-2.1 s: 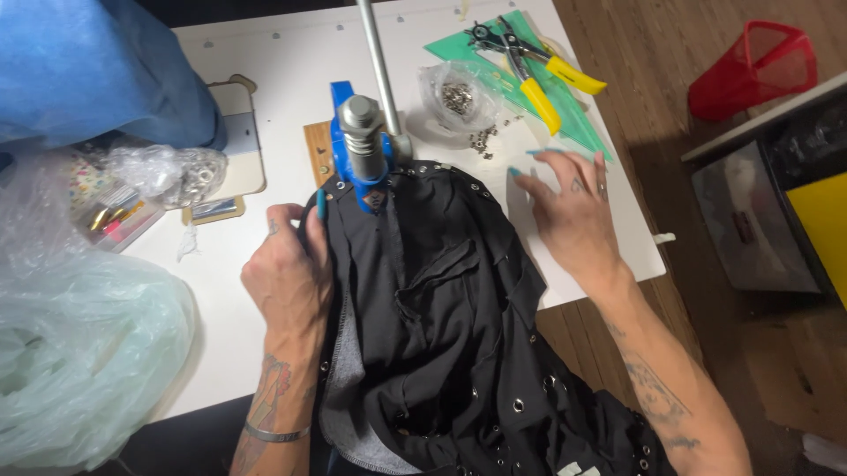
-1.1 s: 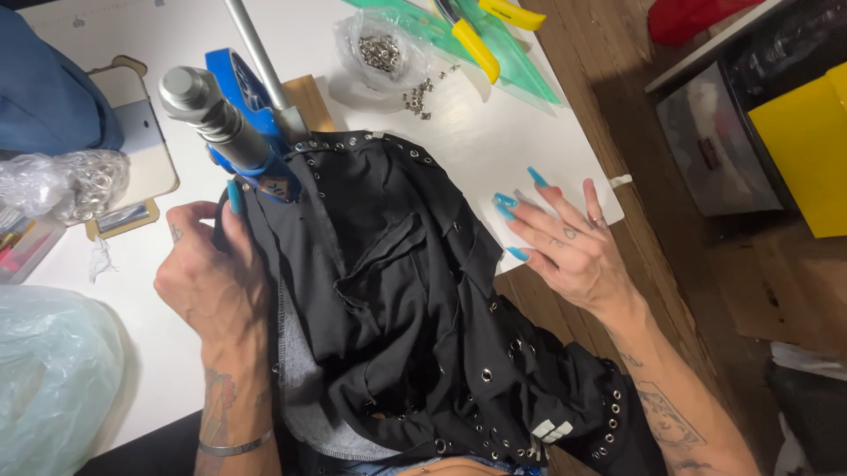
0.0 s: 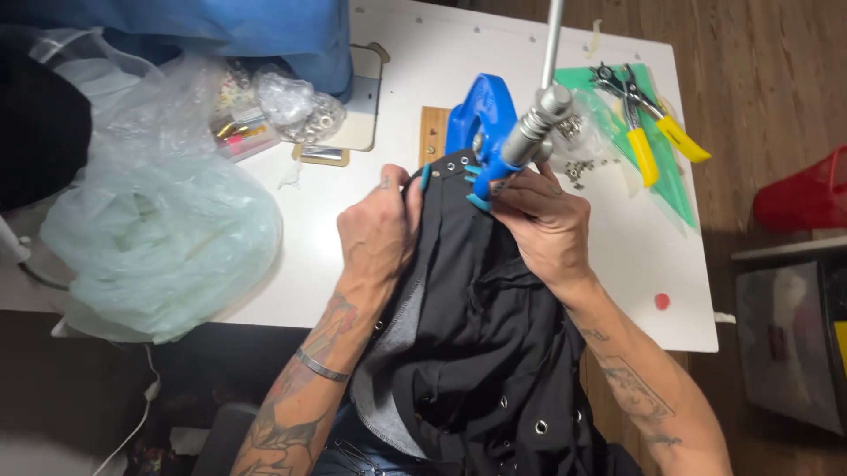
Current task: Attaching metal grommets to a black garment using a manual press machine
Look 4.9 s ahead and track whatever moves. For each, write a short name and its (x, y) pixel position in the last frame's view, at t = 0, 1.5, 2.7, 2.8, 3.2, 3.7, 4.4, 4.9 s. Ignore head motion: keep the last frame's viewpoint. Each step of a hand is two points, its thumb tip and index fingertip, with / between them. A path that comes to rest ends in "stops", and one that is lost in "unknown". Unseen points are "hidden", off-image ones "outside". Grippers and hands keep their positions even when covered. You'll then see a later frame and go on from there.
black garment with grommets: (476, 317) (485, 315) (506, 318) stops
right hand: (486, 198)/(490, 194) (522, 193)/(524, 156) (513, 177)/(536, 157) (510, 177)/(537, 156) (515, 172)/(526, 163) (517, 180)/(530, 163) (522, 170)/(541, 156) (525, 174)/(543, 162)

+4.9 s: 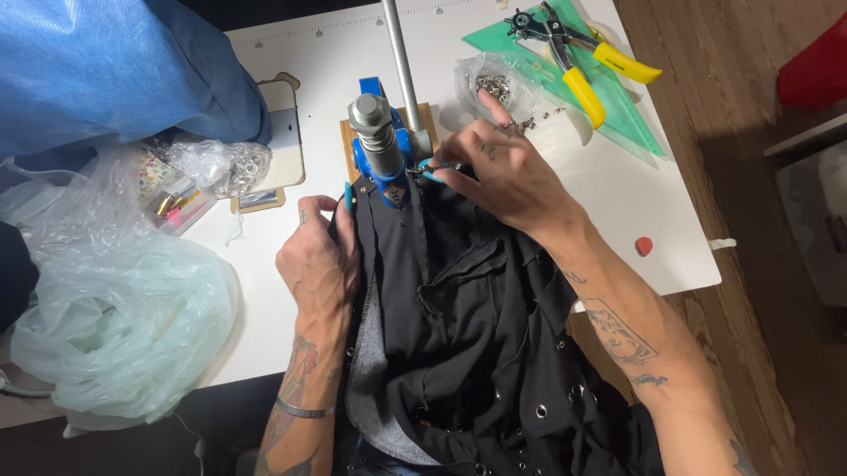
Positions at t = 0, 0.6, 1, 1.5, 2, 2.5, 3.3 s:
black garment with grommets: (457, 320) (457, 320) (456, 322) (447, 314) (430, 330) stops
left hand: (343, 202)/(331, 210) (345, 203)/(331, 209) (346, 203)/(331, 213) (341, 204)/(327, 213) (327, 207)/(315, 216) stops
right hand: (428, 172)/(444, 154) (431, 167)/(441, 155) (435, 165)/(449, 149) (411, 208)/(429, 226) (386, 209)/(406, 229) (413, 200)/(430, 205) (405, 229)/(388, 202)

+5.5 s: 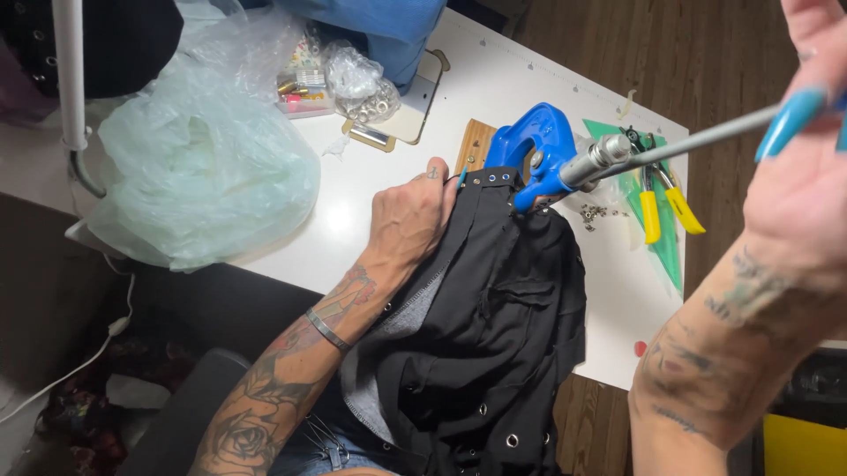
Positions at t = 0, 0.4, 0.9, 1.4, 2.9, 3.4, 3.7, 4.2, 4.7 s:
black garment with grommets: (487, 328) (486, 328) (470, 329) (491, 334) (510, 373) (526, 391) (521, 386) (508, 379) (499, 367)
metal lever of the blue grommet press: (708, 136) (691, 201) (637, 266) (677, 106) (610, 122) stops
left hand: (456, 182)/(437, 183) (456, 182)/(436, 182) (452, 184)/(433, 184) (462, 180)/(448, 175) (468, 323)/(454, 321) (458, 351)/(435, 352) (457, 351)/(433, 346) (450, 346)/(425, 340) (447, 345)/(416, 344)
right hand: (812, 81)/(808, 110) outside/(793, 268) (743, 310)/(692, 348) (777, 82)/(748, 117) (576, 343)/(586, 335) (583, 217)/(610, 224) (592, 234)/(603, 239) (541, 226)/(552, 224) (512, 207)/(528, 205)

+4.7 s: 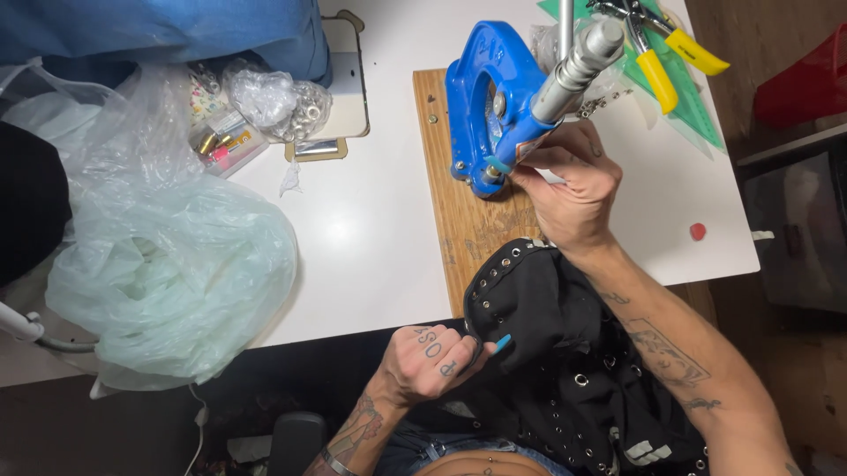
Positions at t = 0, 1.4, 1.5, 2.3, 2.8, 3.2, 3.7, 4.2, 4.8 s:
black garment with grommets: (556, 344) (561, 332) (554, 323) (541, 283) (529, 279) (528, 278) (532, 265) (531, 268) (539, 270)
left hand: (493, 343)/(462, 353) (470, 238)/(472, 250) (458, 217)/(460, 232) (438, 117)/(434, 136) (426, 124)/(420, 138) (425, 131)/(418, 139) (434, 138)/(420, 137) stops
right hand: (500, 163)/(516, 155) (585, 199)/(581, 196) (580, 179)/(577, 180) (544, 86)/(556, 87) (530, 99)/(550, 94) (530, 108)/(557, 90) (623, 152)/(645, 110) (669, 107)/(673, 85) (588, 64)/(568, 36)

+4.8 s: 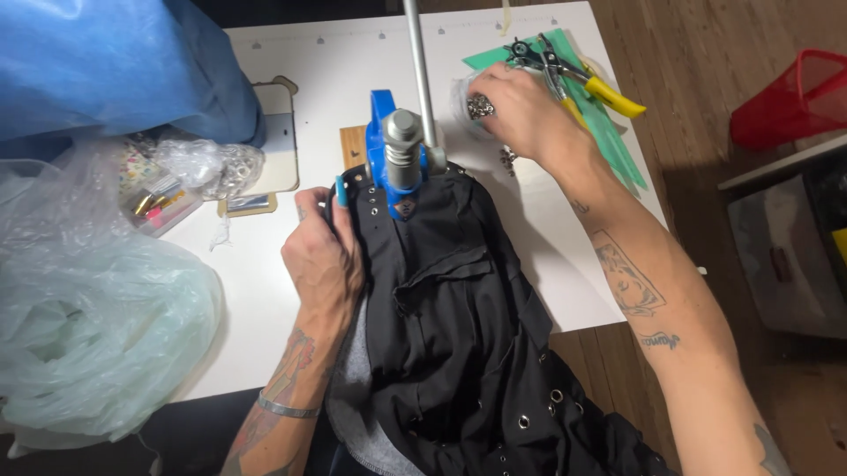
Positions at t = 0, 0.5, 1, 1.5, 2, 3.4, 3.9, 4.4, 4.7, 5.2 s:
small clear plastic bag of grommets: (478, 104) (478, 113) (482, 88) (476, 92) (476, 87) (482, 99) stops
right hand: (496, 119)/(474, 95) (493, 125)/(485, 109) (492, 124)/(482, 78) (500, 118)/(478, 110) (490, 97)/(480, 100) (546, 251)/(551, 220) (559, 243)/(563, 209) (573, 241)/(567, 221) (581, 243)/(564, 227) (575, 254)/(558, 234)

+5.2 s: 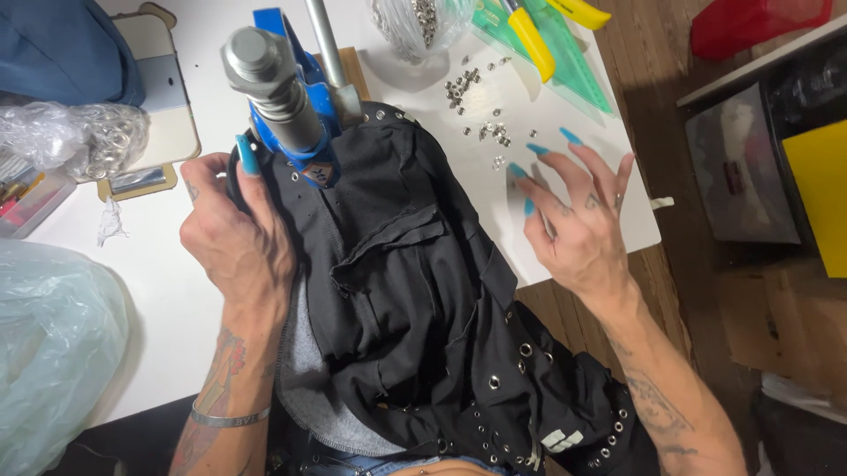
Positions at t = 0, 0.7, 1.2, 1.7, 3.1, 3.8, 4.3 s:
black garment with grommets: (402, 291) (404, 289) (406, 294) (410, 298) (365, 309) stops
left hand: (242, 159)/(232, 168) (246, 158)/(236, 167) (245, 158)/(234, 168) (249, 160)/(237, 169) (228, 173)/(220, 180) stops
right hand: (539, 203)/(518, 182) (557, 239)/(538, 220) (515, 247)/(503, 199) (532, 275)/(530, 236) (330, 194)/(332, 188) (333, 203)/(333, 176) (321, 201)/(324, 171)

